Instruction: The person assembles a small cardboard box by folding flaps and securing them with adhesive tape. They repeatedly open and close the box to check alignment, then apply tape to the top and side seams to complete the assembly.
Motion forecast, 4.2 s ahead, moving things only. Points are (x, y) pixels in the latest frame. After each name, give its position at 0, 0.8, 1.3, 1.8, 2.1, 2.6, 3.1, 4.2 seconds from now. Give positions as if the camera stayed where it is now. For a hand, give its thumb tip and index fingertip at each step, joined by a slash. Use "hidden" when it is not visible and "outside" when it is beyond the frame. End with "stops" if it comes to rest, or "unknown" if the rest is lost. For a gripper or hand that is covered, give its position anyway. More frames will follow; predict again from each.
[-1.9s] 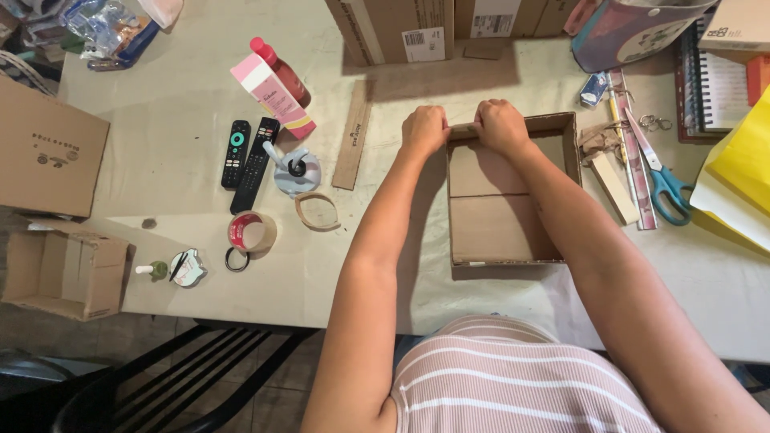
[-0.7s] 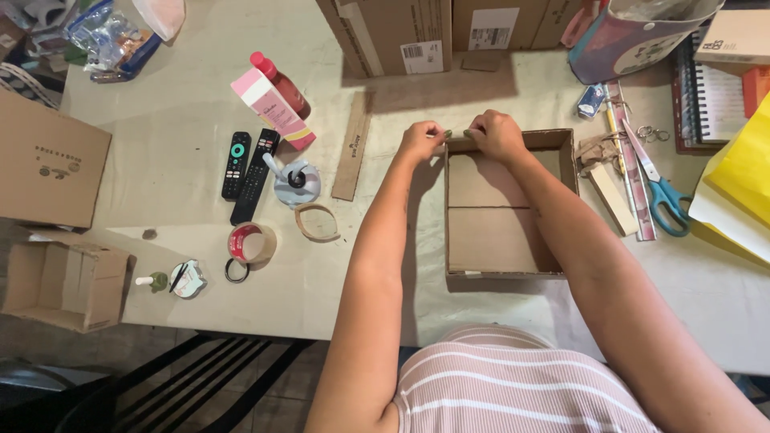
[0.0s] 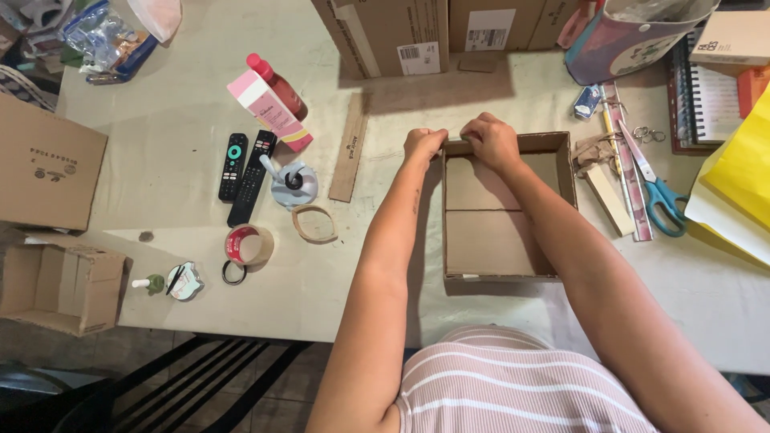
left hand: (446, 135)/(442, 141) (449, 136)/(450, 143) (448, 143)/(446, 147) (444, 149)/(445, 141) (445, 149)/(443, 151) (447, 142)/(447, 143) (454, 136)/(456, 140) (447, 161)/(443, 150)
right hand: (468, 137)/(463, 131) (467, 143)/(469, 138) (472, 142)/(478, 138) (472, 140)/(481, 138) (477, 140)/(483, 137) (483, 144)/(484, 132) (479, 144)/(485, 142) (458, 145)/(457, 142)

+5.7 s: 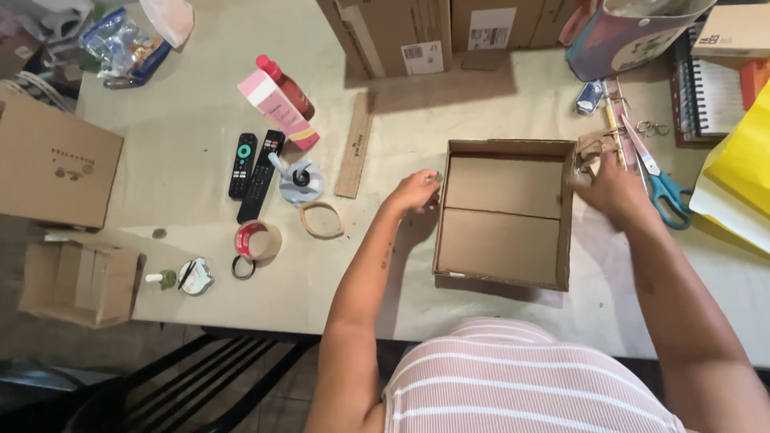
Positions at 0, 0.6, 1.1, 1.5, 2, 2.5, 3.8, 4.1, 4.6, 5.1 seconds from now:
small open cardboard box: (504, 214) (497, 176) (485, 130) (476, 125) (494, 120) (485, 126) stops
cardboard strip wound with masking tape: (606, 190) (606, 190) (606, 190) (606, 190) (606, 190) (608, 193) (710, 129) (670, 116) (625, 130) (612, 135)
left hand: (439, 181)/(440, 177) (464, 194)/(430, 143) (438, 167)/(414, 143) (415, 143)/(408, 140) (435, 141)/(434, 130) (432, 183)/(437, 177) (604, 114)/(638, 68) (649, 107)/(652, 99) (610, 102)/(623, 98) (593, 110)/(589, 110)
right hand: (570, 178)/(603, 166) (545, 167)/(549, 155) (544, 119)/(548, 115) (556, 104)/(552, 106) (618, 137)/(621, 129) (589, 198)/(612, 180) (681, 146)/(723, 128) (659, 134)/(686, 113) (609, 136)/(621, 120) (611, 147)/(621, 107)

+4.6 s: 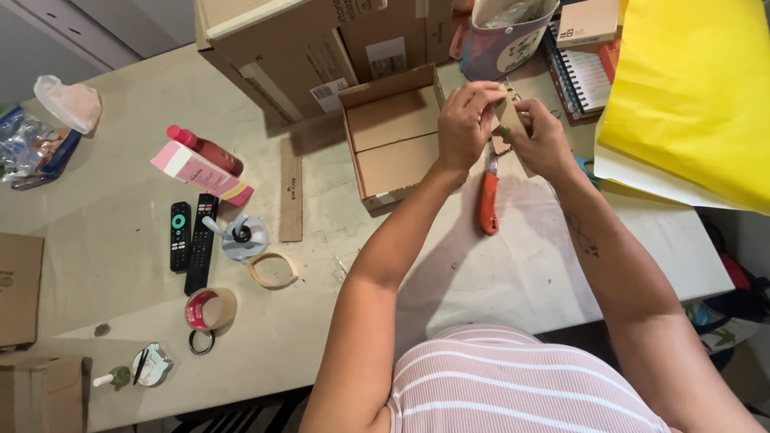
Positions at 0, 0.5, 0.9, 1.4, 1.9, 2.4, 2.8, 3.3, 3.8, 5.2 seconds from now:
cardboard strip wound with masking tape: (511, 121) (503, 129) (505, 139) (513, 144) (505, 146) (509, 142) (517, 118) (505, 168) stops
short piece of masking tape: hidden (486, 111) (484, 124) (488, 135) (495, 134) (498, 131) (491, 128) (405, 156) (372, 163) (379, 200)
left hand: (493, 100)/(501, 95) (484, 109)/(481, 110) (468, 112)/(467, 110) (470, 127)/(459, 112) (496, 137)/(490, 137) (500, 136)/(494, 136) (488, 135)/(489, 132) (413, 154)/(364, 92) (380, 169)/(371, 161) (367, 205)/(362, 206)
right hand: (502, 129)/(508, 113) (507, 138)/(505, 102) (508, 137)/(501, 134) (512, 138)/(506, 132) (503, 132)/(501, 129) (513, 133)/(503, 132) (515, 131)/(509, 126) (435, 153)/(438, 120) (381, 179)/(385, 176) (395, 196)/(397, 193)

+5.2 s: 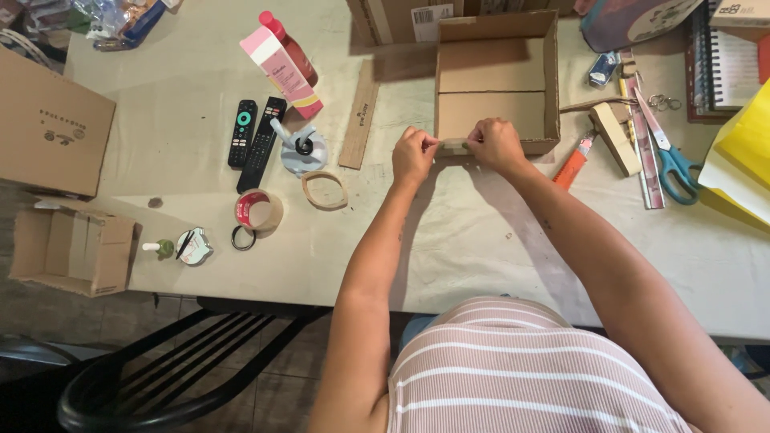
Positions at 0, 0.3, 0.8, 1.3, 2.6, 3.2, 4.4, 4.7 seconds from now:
short piece of masking tape: (452, 144) (452, 145) (453, 143) (457, 142) (459, 145) (469, 146) (453, 150) (452, 147)
left hand: (438, 146)/(434, 145) (438, 145)/(435, 141) (441, 154)/(440, 127) (448, 144)/(441, 144) (455, 142)/(447, 140) (459, 147)/(455, 143) (449, 140)/(445, 143) (455, 138)/(450, 143)
right hand: (469, 144)/(473, 142) (469, 144)/(474, 143) (468, 149)/(471, 116) (467, 144)/(473, 140) (469, 143)/(473, 142) (486, 142)/(485, 139) (456, 149)/(460, 145) (452, 148)/(455, 143)

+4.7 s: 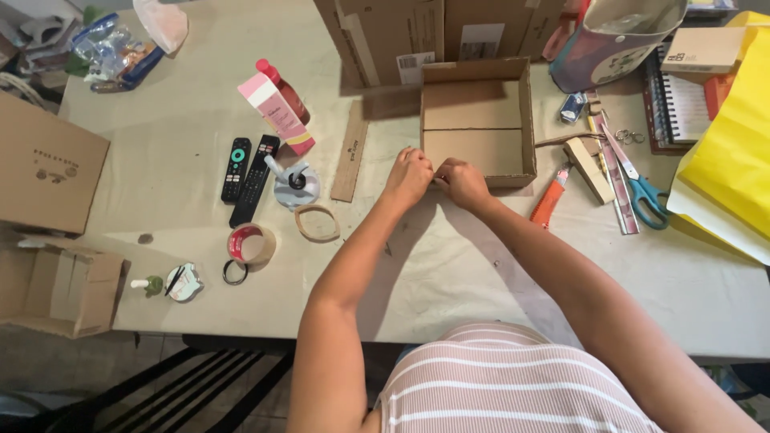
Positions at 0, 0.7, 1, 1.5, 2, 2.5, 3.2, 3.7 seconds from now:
left hand: (437, 172)/(433, 177) (432, 175)/(428, 173) (455, 127)/(452, 139) (486, 113)/(485, 137) (477, 115)/(477, 140) (450, 108)/(460, 135) (484, 129)/(454, 138) (459, 106)/(483, 91)
right hand: (435, 182)/(438, 177) (450, 180)/(456, 179) (471, 137)/(465, 128) (484, 113)/(480, 109) (477, 119)/(473, 107) (504, 92)/(493, 106) (527, 95)/(528, 121) (460, 146)/(455, 133)

